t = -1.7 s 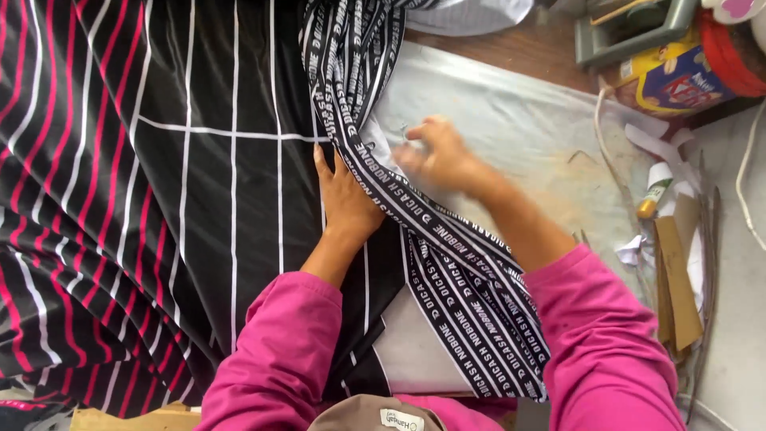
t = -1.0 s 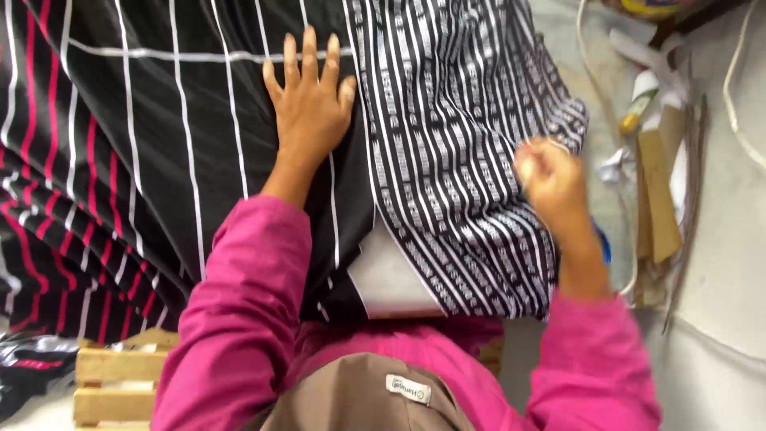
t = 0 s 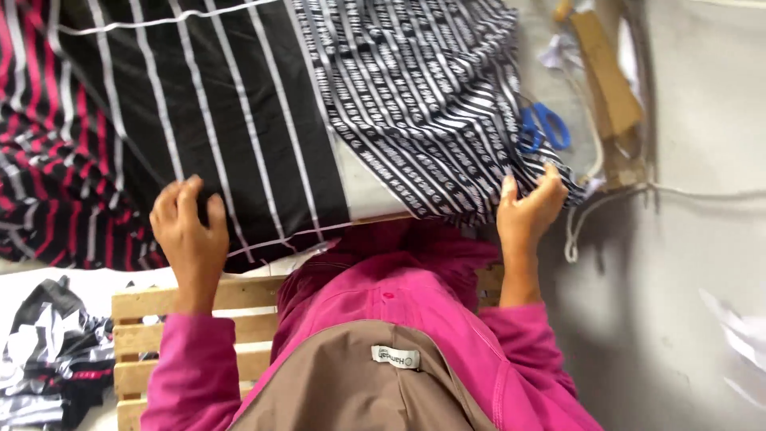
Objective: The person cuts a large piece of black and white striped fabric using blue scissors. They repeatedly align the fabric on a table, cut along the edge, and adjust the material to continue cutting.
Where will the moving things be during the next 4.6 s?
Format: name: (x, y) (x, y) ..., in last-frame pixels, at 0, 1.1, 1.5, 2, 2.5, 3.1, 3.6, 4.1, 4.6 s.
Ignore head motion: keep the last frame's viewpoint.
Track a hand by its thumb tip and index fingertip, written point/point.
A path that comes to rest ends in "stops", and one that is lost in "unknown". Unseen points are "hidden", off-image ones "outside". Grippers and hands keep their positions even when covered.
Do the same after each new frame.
black, white and pink striped fabric: (257, 120) (237, 116) (238, 126) (234, 134) (249, 131) (256, 133) (256, 150) (214, 142) (235, 141)
blue-handled scissors: (540, 122) (543, 120) (543, 118) (574, 121) (575, 149) (593, 150) (389, 242) (372, 228) (349, 197)
left hand: (216, 197)/(199, 179) (116, 81)/(97, 91) (110, 122)/(94, 122) (340, 178)/(334, 174) (405, 58)/(389, 50) (430, 68)/(432, 56) (211, 167)/(196, 172) (279, 98)/(276, 92) (294, 82)/(277, 52)
right hand: (510, 180)/(547, 164) (543, 132)/(551, 132) (540, 137)/(557, 125) (579, 146)/(594, 147) (547, 174)/(565, 164) (568, 170)/(582, 172) (396, 275)/(399, 264) (389, 248)/(378, 268) (358, 224)/(360, 235)

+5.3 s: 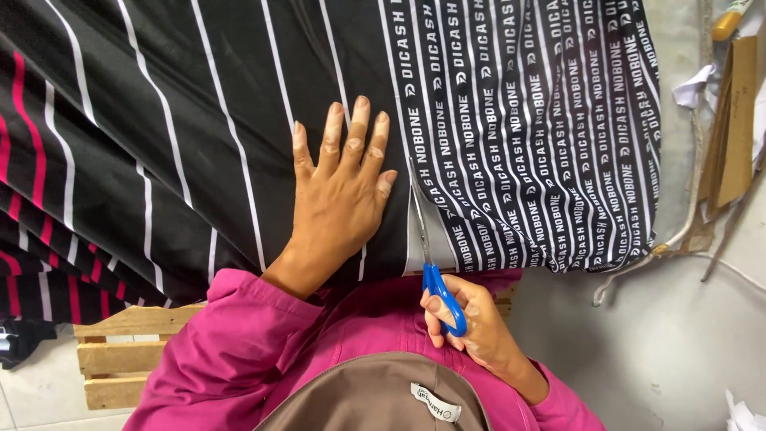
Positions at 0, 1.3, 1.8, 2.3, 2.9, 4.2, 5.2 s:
black, white and pink striped fabric: (287, 138) (276, 109) (280, 88) (284, 80) (276, 87) (267, 88) (261, 88)
blue-handled scissors: (430, 266) (423, 243) (427, 241) (430, 233) (428, 219) (419, 186) (412, 143)
right hand: (425, 299)/(423, 306) (414, 275)/(419, 287) (422, 271)/(419, 285) (423, 258)/(423, 278) (421, 238)/(419, 260) (412, 202)/(409, 226) (403, 156)/(402, 186)

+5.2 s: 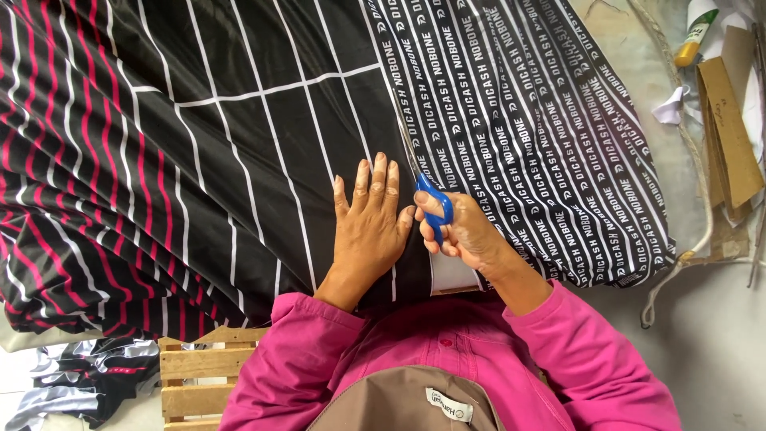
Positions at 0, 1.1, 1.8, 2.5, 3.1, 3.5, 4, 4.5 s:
black, white and pink striped fabric: (311, 156) (309, 154) (308, 154) (312, 152) (319, 153) (317, 160) (374, 174) (378, 167)
blue-handled scissors: (423, 180) (408, 143) (407, 140) (612, 189) (710, 306) (712, 301) (573, 138) (643, 97)
left hand: (412, 209)/(395, 164) (411, 209)/(394, 165) (412, 209)/(396, 164) (296, 212)/(285, 207) (314, 310)/(307, 312) (367, 301)/(366, 298) (366, 108)/(346, 100) (326, 44)/(321, 49)
right hand: (416, 189)/(419, 214) (401, 153)/(405, 180) (398, 148)/(402, 174) (596, 221)/(618, 213) (666, 321)/(691, 318) (668, 300)/(694, 307) (553, 156)/(585, 145) (631, 88)/(649, 99)

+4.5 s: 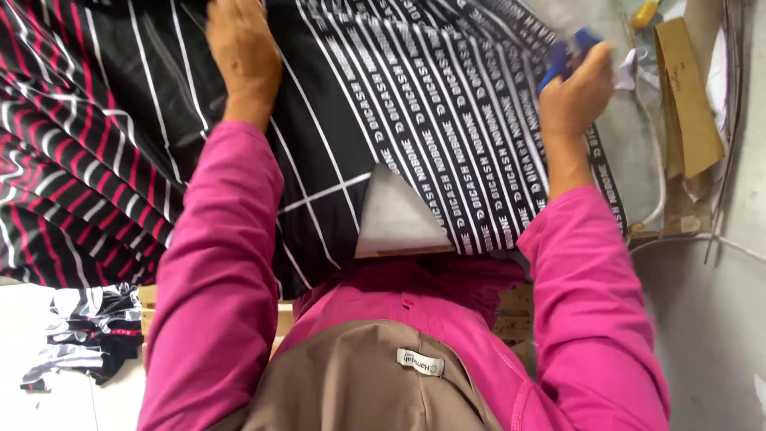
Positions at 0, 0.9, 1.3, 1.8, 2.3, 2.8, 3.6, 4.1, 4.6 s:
black, white and pink striped fabric: (311, 126) (295, 148) (288, 164) (304, 157) (284, 119) (279, 90) (268, 107) (286, 141) (286, 154)
blue-handled scissors: (565, 50) (518, 118) (527, 134) (527, 134) (527, 134) (527, 134) (499, 95) (534, 146) (537, 213)
left hand: (253, 2)/(250, 8) (335, 242)/(334, 243) (329, 206)/(322, 199) (301, 171)/(293, 140) (240, 17)/(240, 10) outside (368, 156)/(358, 112) (369, 175)/(355, 135) (362, 179)/(363, 159)
right hand: (564, 45)/(583, 56) (524, 154)/(546, 119) (342, 212)/(354, 218) (412, 316)/(412, 311) (462, 33)/(453, 52) outside (515, 120)/(521, 101) (542, 171)/(562, 151) (545, 214)/(538, 208)

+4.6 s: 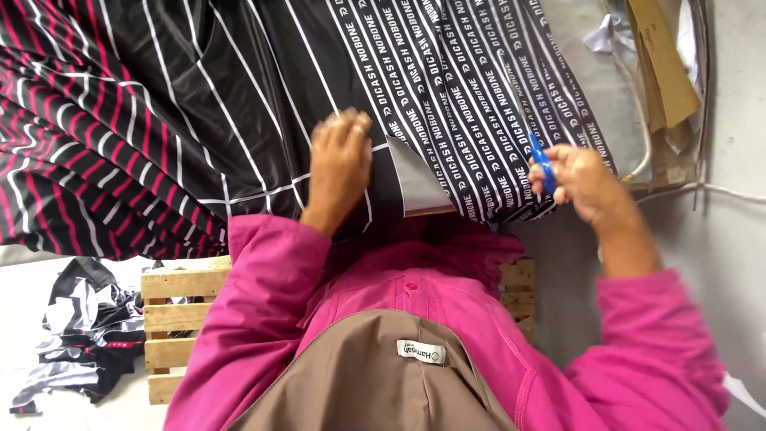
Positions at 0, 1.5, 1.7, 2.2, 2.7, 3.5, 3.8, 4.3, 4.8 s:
black, white and pink striped fabric: (293, 114) (274, 114) (268, 119) (257, 123) (255, 122) (256, 121) (263, 114) (263, 92) (264, 95)
blue-handled scissors: (535, 146) (423, 225) (417, 217) (394, 192) (393, 191) (385, 178) (377, 173) (368, 143) (353, 117)
left hand: (366, 138)/(367, 118) (350, 105)/(334, 77) (337, 108)/(320, 75) (326, 112)/(308, 79) (325, 112)/(307, 79) (325, 113)/(306, 80) (346, 78)/(328, 46) (337, 70)/(321, 34) (339, 72)/(319, 33)
right hand: (541, 166)/(533, 162) (439, 253)/(434, 263) (431, 243)/(427, 253) (412, 217)/(412, 230) (409, 216)/(411, 228) (401, 196)/(404, 210) (397, 187)/(399, 207) (394, 179)/(397, 192) (388, 155)/(391, 175)

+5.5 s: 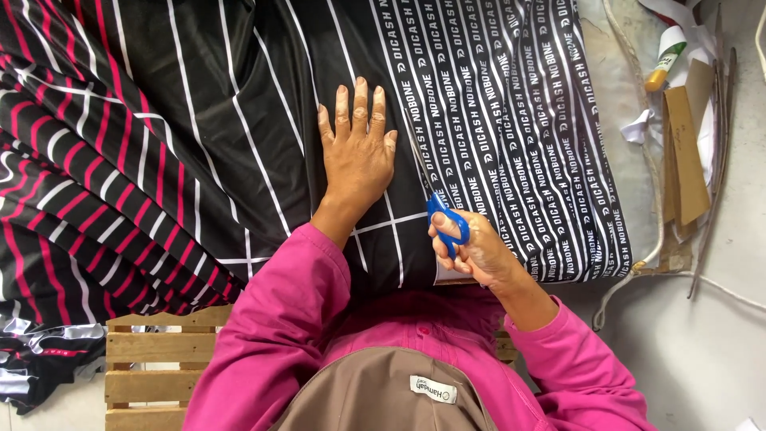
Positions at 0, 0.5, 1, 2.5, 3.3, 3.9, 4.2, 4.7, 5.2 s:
black, white and pink striped fabric: (305, 144) (306, 141) (302, 145) (299, 145) (301, 143) (305, 137) (297, 146) (311, 160) (318, 143)
blue-handled scissors: (434, 201) (428, 180) (425, 172) (413, 133) (472, 169) (619, 201) (694, 291) (717, 358) (631, 243)
left hand: (394, 132)/(380, 90) (393, 131)/(380, 90) (393, 131)/(380, 89) (392, 131)/(378, 89) (391, 132)/(380, 90) (305, 149)/(300, 146) (308, 195)/(293, 193) (265, 352)/(264, 353) (336, 115)/(330, 111)
right hand: (434, 214)/(432, 233) (428, 195)/(426, 216) (424, 188)/(422, 208) (408, 144)/(410, 165) (453, 188)/(460, 192) (610, 221)/(620, 219) (670, 308)/(689, 307) (681, 367)/(702, 375) (600, 237)/(618, 238)

